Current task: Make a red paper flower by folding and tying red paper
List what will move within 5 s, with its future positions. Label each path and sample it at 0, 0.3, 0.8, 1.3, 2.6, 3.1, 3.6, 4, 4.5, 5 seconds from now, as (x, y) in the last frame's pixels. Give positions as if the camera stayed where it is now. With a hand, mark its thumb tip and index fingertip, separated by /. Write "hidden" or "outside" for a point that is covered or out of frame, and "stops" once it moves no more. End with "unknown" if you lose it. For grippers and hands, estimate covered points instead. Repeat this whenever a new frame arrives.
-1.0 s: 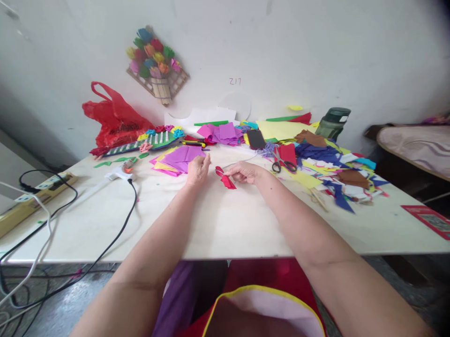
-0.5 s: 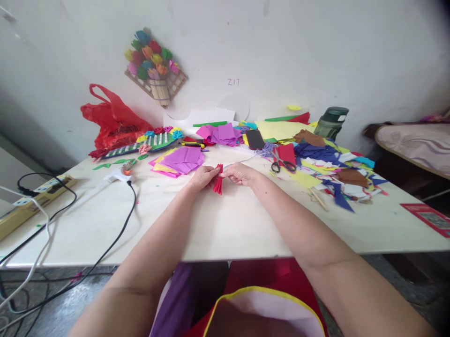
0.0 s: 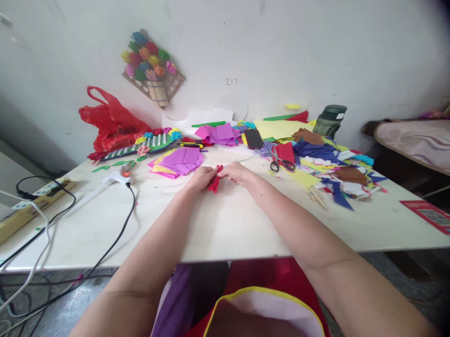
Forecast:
thin pale purple string: (242, 161) (241, 161) (237, 159) (234, 159) (240, 163) (241, 164) (239, 163) (222, 168) (226, 157) (230, 162)
left hand: (221, 169)/(215, 180) (217, 168)/(213, 176) (210, 159)/(207, 166) (207, 159)/(202, 165) (213, 166)/(208, 172) (216, 169)/(211, 175) unknown
right hand: (219, 175)/(223, 176) (219, 176)/(223, 175) (218, 171)/(223, 175) (218, 169)/(223, 173) (218, 178)/(220, 181) (214, 175)/(222, 180) (213, 169)/(215, 174) (215, 167)/(218, 173) (219, 168)/(216, 172) (212, 176)/(213, 176)

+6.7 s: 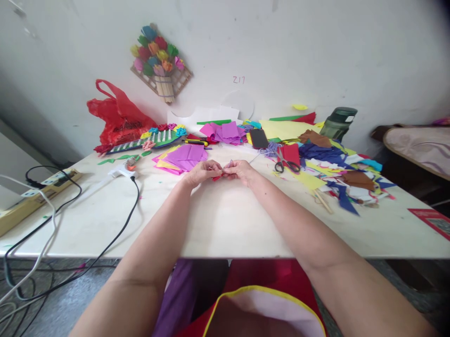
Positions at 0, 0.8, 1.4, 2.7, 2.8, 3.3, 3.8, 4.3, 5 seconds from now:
left hand: (221, 173)/(218, 175) (218, 174)/(221, 165) (222, 173)/(221, 166) (226, 174)/(223, 161) (227, 173)/(223, 161) (220, 169)/(219, 162) (223, 171)/(219, 162) (221, 169)/(216, 162) (215, 170)/(215, 163)

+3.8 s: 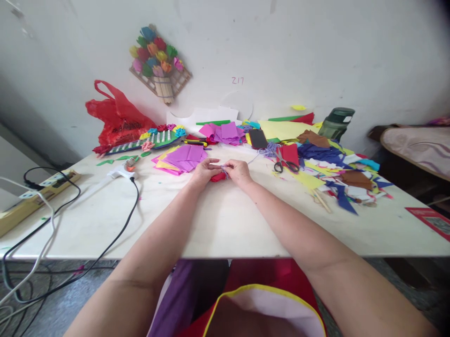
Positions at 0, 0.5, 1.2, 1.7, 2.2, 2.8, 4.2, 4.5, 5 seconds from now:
folded red paper strip: (219, 177) (218, 177) (218, 176) (217, 175) (218, 175) (218, 175) (215, 172) (220, 174) (230, 165)
left hand: (223, 171)/(218, 162) (220, 170)/(215, 162) (214, 170)/(214, 163) (215, 170)/(213, 171) (220, 165)/(215, 170) (217, 162)/(213, 167) (216, 157)/(219, 167) (222, 167)/(221, 172) (227, 167)/(223, 172)

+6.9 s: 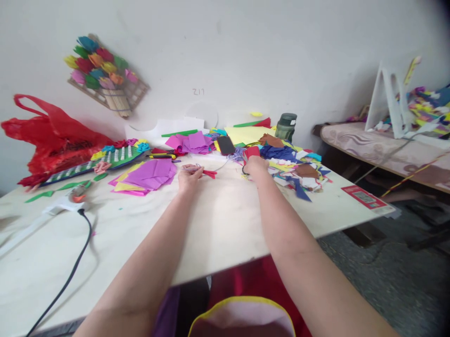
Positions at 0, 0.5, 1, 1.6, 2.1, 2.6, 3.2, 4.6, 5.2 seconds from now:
folded red paper strip: (205, 172) (204, 175) (201, 171) (198, 171) (193, 167) (192, 168) (196, 175) (194, 170) (199, 165)
thin pale purple string: (220, 168) (218, 169) (220, 168) (215, 170) (207, 171) (201, 174) hidden hidden (195, 184)
black-handled scissors: hidden hidden hidden (226, 158) (215, 172) (216, 174) (218, 171) (207, 176) (212, 160)
left hand: (204, 167)/(200, 170) (205, 170)/(202, 171) (201, 169)/(198, 172) (196, 166)/(194, 170) (195, 168)/(192, 170) (195, 168)/(195, 167) (194, 166)/(195, 170) (190, 165)/(190, 164) (196, 162)/(197, 159)

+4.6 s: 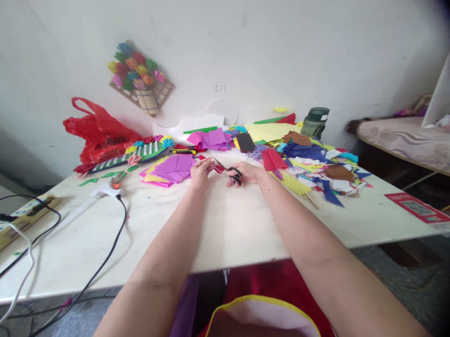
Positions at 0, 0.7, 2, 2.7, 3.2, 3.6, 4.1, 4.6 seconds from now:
folded red paper strip: (214, 166) (220, 160) (225, 163) stops
thin pale purple string: hidden (215, 179) (216, 183) (212, 189) (215, 182) (216, 179) stops
black-handled scissors: (228, 171) (233, 156) (226, 159) (223, 161) (225, 162) (225, 162) (225, 162) (228, 158)
left hand: (210, 160)/(210, 159) (217, 157)/(217, 155) (219, 162)/(221, 158) (222, 159)/(223, 167) (222, 164)/(224, 169) (225, 168)/(222, 171) (222, 167)/(220, 169) (219, 166)/(219, 166)
right hand: (226, 173)/(228, 175) (227, 160)/(230, 159) (222, 168)/(224, 161) (225, 174)/(225, 164) (227, 173)/(227, 163) (226, 173)/(226, 164) (224, 174)/(225, 164) (226, 166)/(229, 161)

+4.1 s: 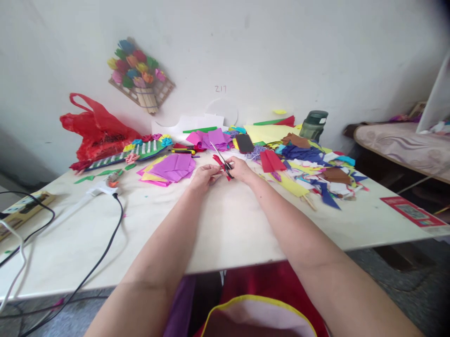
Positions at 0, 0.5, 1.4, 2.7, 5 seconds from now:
black-handled scissors: (224, 162) (227, 159) (239, 171) (236, 172) (230, 171)
right hand: (223, 174)/(224, 165) (225, 167)/(228, 161) (236, 171)/(237, 178) (233, 171)/(233, 179) (226, 164)/(225, 176)

